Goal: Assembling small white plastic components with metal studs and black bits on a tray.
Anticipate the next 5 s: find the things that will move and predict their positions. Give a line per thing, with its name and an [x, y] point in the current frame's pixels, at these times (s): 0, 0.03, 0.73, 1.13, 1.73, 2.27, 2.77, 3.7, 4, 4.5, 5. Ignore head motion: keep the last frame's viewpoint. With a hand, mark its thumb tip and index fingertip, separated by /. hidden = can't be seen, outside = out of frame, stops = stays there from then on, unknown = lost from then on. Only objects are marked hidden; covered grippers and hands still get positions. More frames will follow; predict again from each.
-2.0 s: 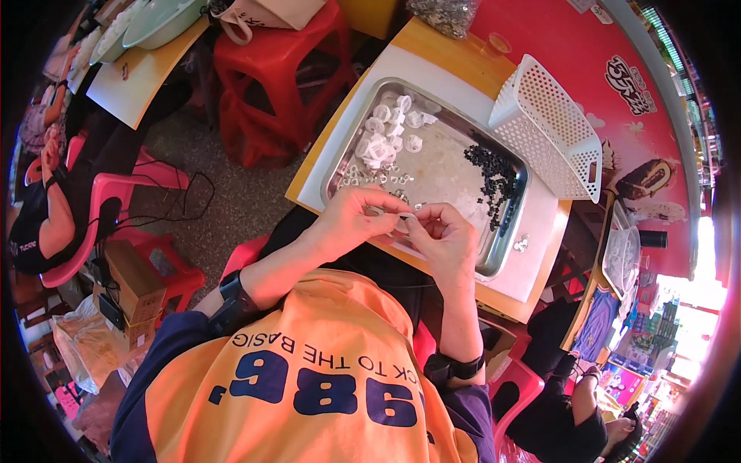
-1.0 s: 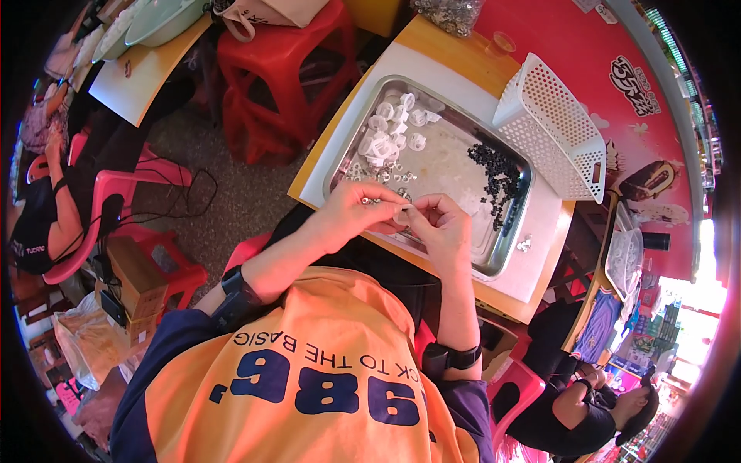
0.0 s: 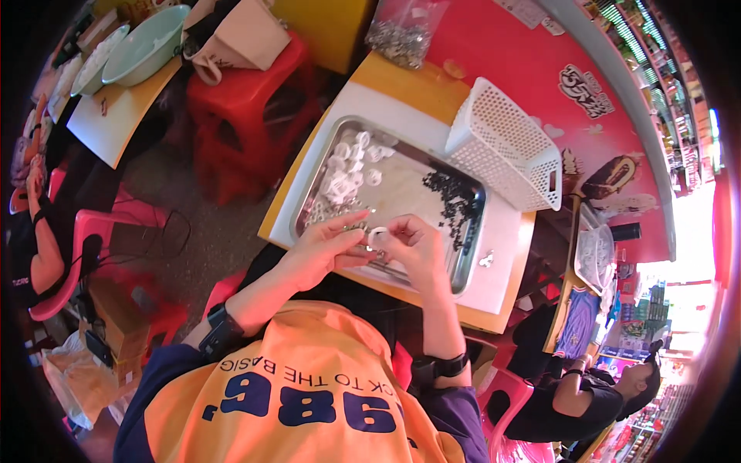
white plastic cap: [377, 238] [390, 228] hidden hidden hidden hidden hidden hidden hidden hidden hidden
white plastic cap: [387, 152] [387, 152] [393, 152] [363, 199] [345, 225] [358, 237] [374, 251] [374, 229] [372, 227] [368, 235] [372, 237]
small metal stud: hidden hidden hidden hidden hidden [400, 233] [379, 248] [373, 233] [371, 230] [368, 236] [371, 238]
left hand: [360, 231]/[371, 218] [357, 227]/[368, 212] [330, 209]/[344, 204] [353, 210]/[361, 191] [334, 210]/[347, 209] [346, 219]/[366, 222] [363, 243]/[379, 231] [359, 230]/[371, 222] [357, 226]/[372, 221] [361, 232]/[371, 229] [368, 235]/[378, 232]
right hand: [394, 229]/[398, 223] [405, 221]/[408, 216] [394, 155]/[392, 143] [376, 208]/[382, 195] [396, 238]/[395, 230] [401, 235]/[402, 230] [383, 247]/[382, 238] [378, 246]/[381, 234] [375, 249]/[375, 232] [374, 257]/[368, 238] [376, 254]/[373, 241]

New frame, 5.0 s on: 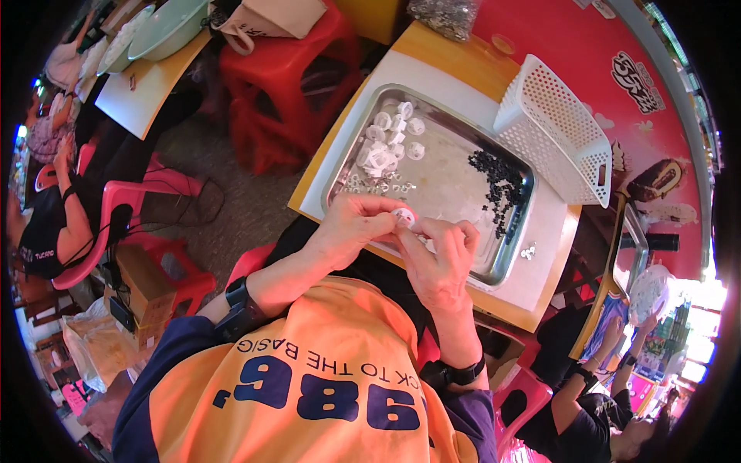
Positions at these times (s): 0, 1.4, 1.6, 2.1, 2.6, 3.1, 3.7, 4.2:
white plastic cap: [403, 218] [407, 222] [405, 223] [401, 225] [400, 224] [395, 224] [390, 234] [392, 231]
small black bit: hidden [470, 224] [455, 228] [452, 221] [444, 213] [407, 218] hidden hidden
left hand: [399, 215]/[410, 213] [389, 204]/[408, 206] [390, 199]/[406, 205] [389, 202]/[402, 213] [388, 201]/[400, 212] [384, 199]/[399, 213] [387, 213]/[397, 223] [386, 216]/[394, 222]
right hand: [407, 236]/[405, 222] [473, 226]/[468, 220] [462, 231]/[456, 224] [452, 223]/[454, 218] [451, 217]/[444, 207] [414, 227]/[419, 213] [402, 240]/[405, 226] [402, 227]/[407, 219]

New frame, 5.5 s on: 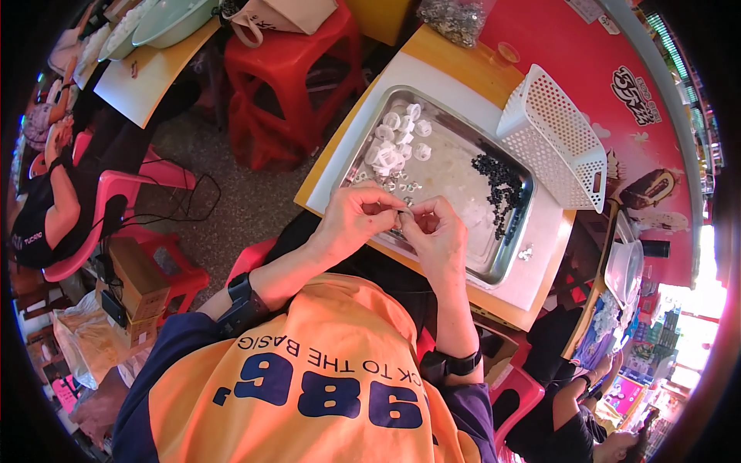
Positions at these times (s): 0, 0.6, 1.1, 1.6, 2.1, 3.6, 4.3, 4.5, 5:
white plastic cap: [402, 219] [408, 217] [410, 215] [433, 208] hidden hidden hidden hidden hidden
white plastic cap: [423, 152] [423, 152] [423, 152] [423, 152] [423, 152] [415, 212] [379, 188] [386, 193] [413, 213]
small metal stud: hidden hidden hidden hidden hidden hidden hidden [423, 224] [449, 217]
left hand: [393, 214]/[402, 206] [395, 205]/[408, 202] [394, 212]/[404, 206] [391, 194]/[406, 182] [370, 178]/[385, 174] [403, 209]/[403, 204] [367, 182]/[378, 173] [372, 184]/[385, 176] [401, 202]/[414, 198]
right hand: [404, 214]/[411, 215] [412, 207]/[416, 205] [407, 217]/[415, 210] [448, 199]/[450, 195] [486, 123]/[490, 113] [427, 216]/[427, 203] [436, 230]/[434, 222] [430, 227]/[428, 221] [454, 219]/[451, 212]

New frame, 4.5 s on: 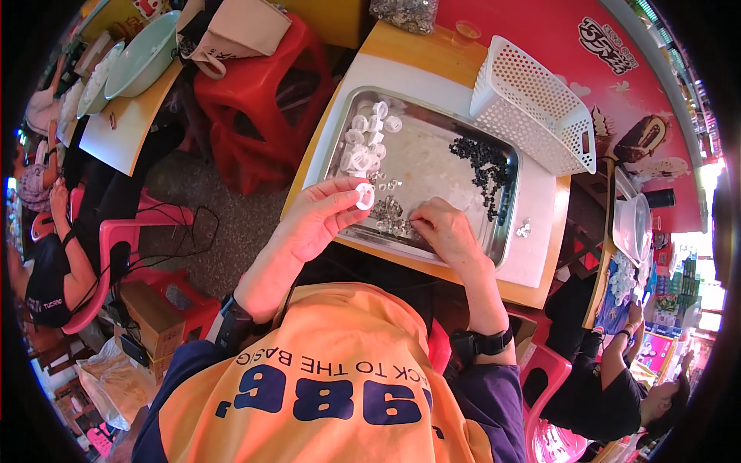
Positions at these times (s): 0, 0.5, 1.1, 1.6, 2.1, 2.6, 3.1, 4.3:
white plastic cap: [364, 197] [393, 212] [395, 206] [393, 206] [389, 204] [389, 205] [390, 212] [393, 225]
small metal stud: [411, 220] [433, 208] [407, 212] [401, 205] [398, 208] [389, 208] [389, 214] [392, 226]
left hand: [347, 191]/[360, 180] [378, 203]/[392, 196] [381, 203]/[395, 195] [379, 204]/[393, 195] [375, 203]/[389, 195] [375, 205]/[388, 195] [381, 206]/[391, 203] [384, 220]/[399, 216]
right hand: [419, 222]/[416, 216] [438, 209]/[434, 203] [413, 214]/[411, 202] [409, 214]/[408, 201] [406, 217]/[408, 205] [397, 225]/[395, 207] [399, 233]/[393, 215] [399, 247]/[395, 235]

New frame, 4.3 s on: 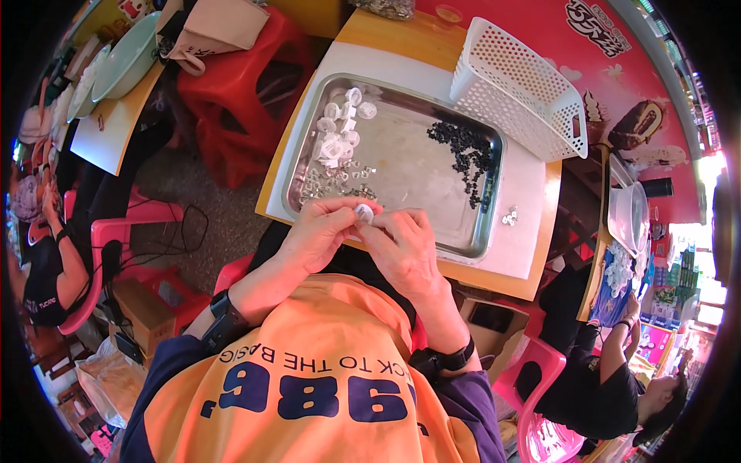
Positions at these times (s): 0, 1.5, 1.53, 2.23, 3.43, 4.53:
white plastic cap: [364, 214] [358, 192] [358, 193] [356, 198] hidden [364, 209]
small metal stud: [364, 215] [360, 192] [359, 192] hidden hidden hidden
left hand: [356, 208]/[372, 204] [337, 183]/[360, 174] [338, 184]/[360, 175] [338, 189]/[358, 180] unknown
right hand: [372, 236]/[365, 224] [422, 194]/[411, 183] [419, 194]/[409, 183] [421, 202]/[409, 187] [421, 190]/[412, 178] [430, 207]/[424, 188]

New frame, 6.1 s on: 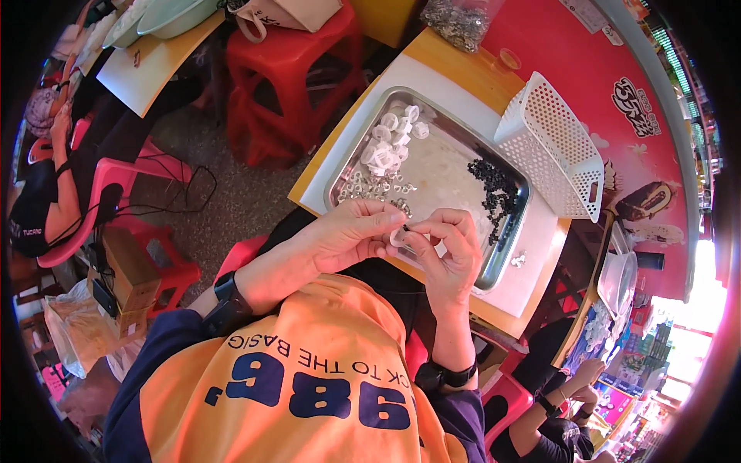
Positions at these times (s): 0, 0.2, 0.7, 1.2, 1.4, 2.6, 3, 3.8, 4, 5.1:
white plastic cap: [399, 237] [400, 240] [399, 248] [404, 227] [403, 229] [396, 224] [402, 220] [402, 228] [447, 207] hidden
white plastic cap: [420, 130] [420, 130] [420, 130] [420, 130] [420, 130] [420, 130] [420, 130] [420, 130] [420, 130] [400, 190]
left hand: [394, 211]/[401, 220] [396, 213]/[403, 224] [397, 228]/[405, 237] [394, 221]/[407, 216] [393, 226]/[405, 220] [385, 221]/[393, 213] [390, 212]/[402, 207] [392, 223]/[405, 218] [383, 206]/[394, 185] [388, 200]/[395, 182]
right hand: [408, 234]/[415, 225] [408, 237]/[415, 229] [404, 238]/[416, 226] [408, 222]/[412, 218] [406, 225]/[412, 221] [396, 218]/[401, 222] [405, 217]/[410, 212] [402, 222]/[410, 220] [461, 204]/[463, 201] [404, 203]/[410, 172]

